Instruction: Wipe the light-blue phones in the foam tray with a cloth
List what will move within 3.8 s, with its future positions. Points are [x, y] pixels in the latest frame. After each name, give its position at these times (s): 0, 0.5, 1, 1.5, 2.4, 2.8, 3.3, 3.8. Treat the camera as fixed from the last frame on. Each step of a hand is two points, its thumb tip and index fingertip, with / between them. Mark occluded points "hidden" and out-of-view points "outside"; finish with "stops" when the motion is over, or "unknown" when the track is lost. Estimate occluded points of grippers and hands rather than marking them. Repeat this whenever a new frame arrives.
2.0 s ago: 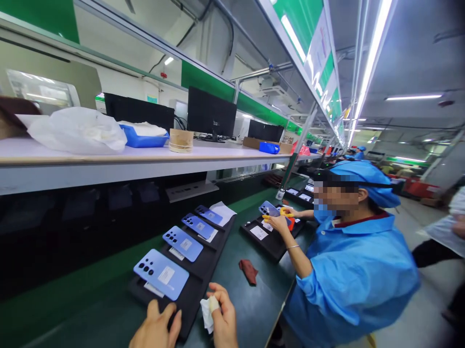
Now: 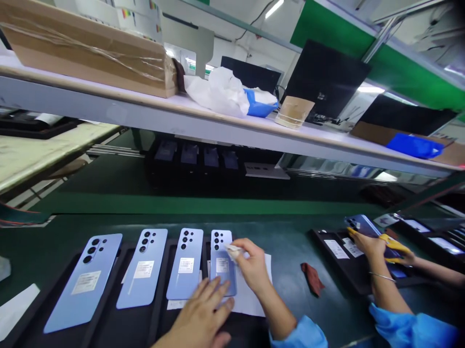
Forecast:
small white wiping cloth: [233, 252] [214, 245] [211, 245] [213, 251] [179, 229] [178, 252] [184, 247] [135, 253]
left hand: [217, 336]/[231, 303] [228, 305]/[234, 300] [230, 297]/[232, 298] [230, 298]/[233, 296] [204, 310]/[206, 283] [203, 303]/[205, 285] [206, 312]/[207, 284] [156, 303]/[158, 278]
right hand: [233, 248]/[230, 247] [215, 242]/[211, 242] [214, 247]/[209, 246] [219, 251]/[211, 249] [178, 230]/[175, 230] [179, 249]/[175, 249] [187, 241]/[183, 242] [134, 250]/[126, 250]

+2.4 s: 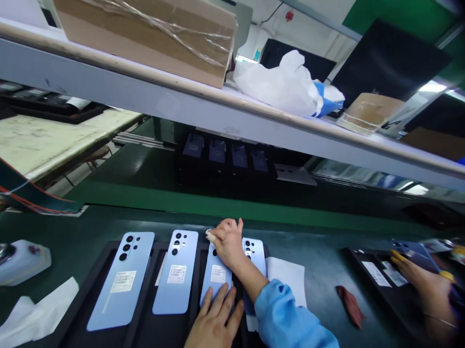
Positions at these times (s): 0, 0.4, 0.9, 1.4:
small white wiping cloth: [211, 236] [211, 263] [217, 257] [168, 259]
left hand: [242, 333]/[243, 302] [241, 324]/[241, 303] [244, 335]/[243, 302] [193, 319]/[195, 292]
right hand: [209, 237]/[207, 237] [212, 259]/[208, 259] [220, 250]/[215, 250] [167, 255]/[160, 255]

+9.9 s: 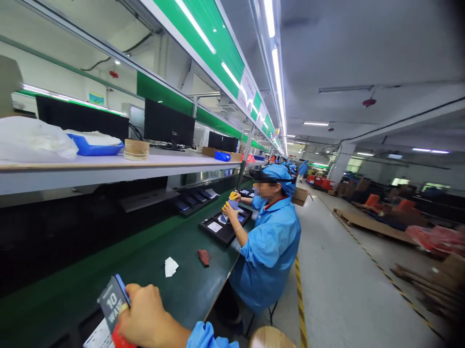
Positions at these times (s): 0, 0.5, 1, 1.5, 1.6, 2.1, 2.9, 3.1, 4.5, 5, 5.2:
light-blue phone: hidden hidden outside outside outside outside outside outside outside [27, 337] [40, 325]
light-blue phone: hidden hidden hidden outside outside outside outside outside outside outside [22, 344]

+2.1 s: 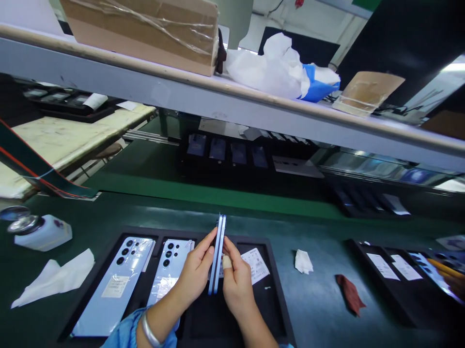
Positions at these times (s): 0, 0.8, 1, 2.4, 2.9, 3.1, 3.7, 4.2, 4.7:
light-blue phone: [220, 254] [221, 255] [221, 257] [227, 254] [233, 246] [239, 245] [237, 249] [218, 268] [221, 257]
light-blue phone: [215, 254] [216, 255] [215, 257] [221, 254] [226, 248] [231, 249] [229, 252] [212, 267] [214, 256]
left hand: [214, 245]/[217, 229] [215, 246]/[217, 232] [215, 248]/[218, 231] [211, 265]/[217, 274] [220, 260]/[225, 265] [226, 260]/[232, 265] [217, 265]/[219, 258] [207, 270]/[206, 245] [214, 259]/[208, 239]
right hand: [225, 257]/[223, 236] [224, 255]/[224, 233] [224, 257]/[225, 234] [231, 273]/[230, 251] [226, 273]/[234, 244] [226, 269]/[233, 249] [222, 274]/[232, 247] [214, 300]/[225, 268] [224, 282]/[226, 261]

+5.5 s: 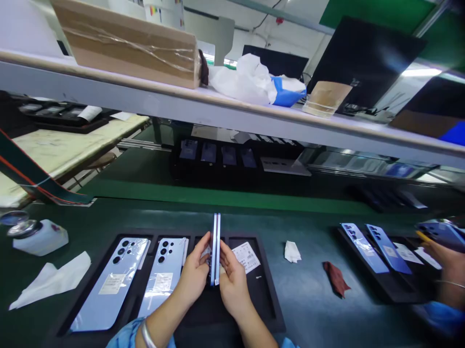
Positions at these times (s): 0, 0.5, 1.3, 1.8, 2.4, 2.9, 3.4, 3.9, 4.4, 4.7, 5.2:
small white wiping cloth: [292, 251] [292, 251] [292, 251] [292, 251] [292, 251] [292, 251] [292, 251] [292, 251] [287, 246] [247, 270] [226, 275]
light-blue phone: [218, 249] [219, 250] [220, 250] [222, 248] [223, 263] [222, 264] [224, 267] [229, 272] [226, 274] [229, 274] [232, 279]
light-blue phone: [214, 249] [214, 250] [215, 250] [217, 247] [218, 261] [217, 262] [217, 265] [222, 272] [220, 273] [223, 273] [222, 277]
left hand: [208, 266]/[211, 234] [209, 267]/[214, 234] [206, 269]/[212, 233] [211, 269]/[211, 237] [209, 268]/[212, 244] [208, 274]/[212, 246] [218, 279]/[214, 242] [220, 288]/[220, 246] [215, 295]/[220, 247] [216, 293]/[221, 247] [215, 294]/[225, 249]
right hand: [217, 266]/[218, 240] [219, 268]/[220, 240] [219, 266]/[221, 237] [226, 271]/[228, 248] [225, 280]/[229, 256] [227, 280]/[228, 255] [228, 280]/[227, 251] [293, 250]/[300, 239] [286, 242]/[284, 241] [245, 268]/[242, 259] [224, 279]/[218, 275]

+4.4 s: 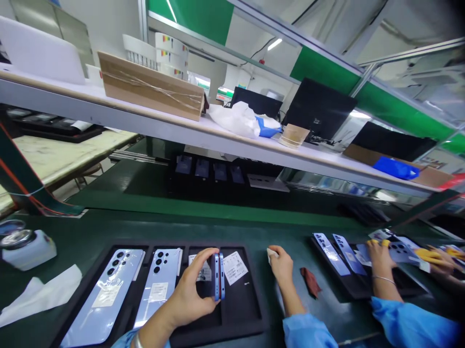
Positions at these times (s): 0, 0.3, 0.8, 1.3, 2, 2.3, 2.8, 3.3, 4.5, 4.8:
small white wiping cloth: [271, 254] [240, 267] [223, 273] [220, 283] [268, 270] stops
light-blue phone: [222, 276] [224, 276] [227, 280] [224, 270] [222, 280] [224, 280] [248, 278] [235, 259] stops
light-blue phone: [216, 276] [218, 276] [217, 280] [215, 275] [217, 281] [219, 279] [207, 296] [206, 266] stops
left hand: [211, 296]/[216, 252] [211, 294]/[218, 252] [211, 295]/[220, 253] [210, 295]/[219, 253] [207, 297]/[217, 255] [206, 302]/[218, 260] [209, 298]/[218, 272] [205, 278]/[228, 279] [174, 262]/[178, 244] [105, 278]/[100, 263]
right hand: [270, 250]/[269, 250] [239, 264]/[237, 257] [223, 275]/[219, 269] [220, 286]/[217, 280] [264, 267]/[266, 263] [221, 296]/[225, 255] [256, 286]/[248, 282] [245, 291]/[232, 259] [250, 290]/[235, 267] [245, 281]/[236, 267]

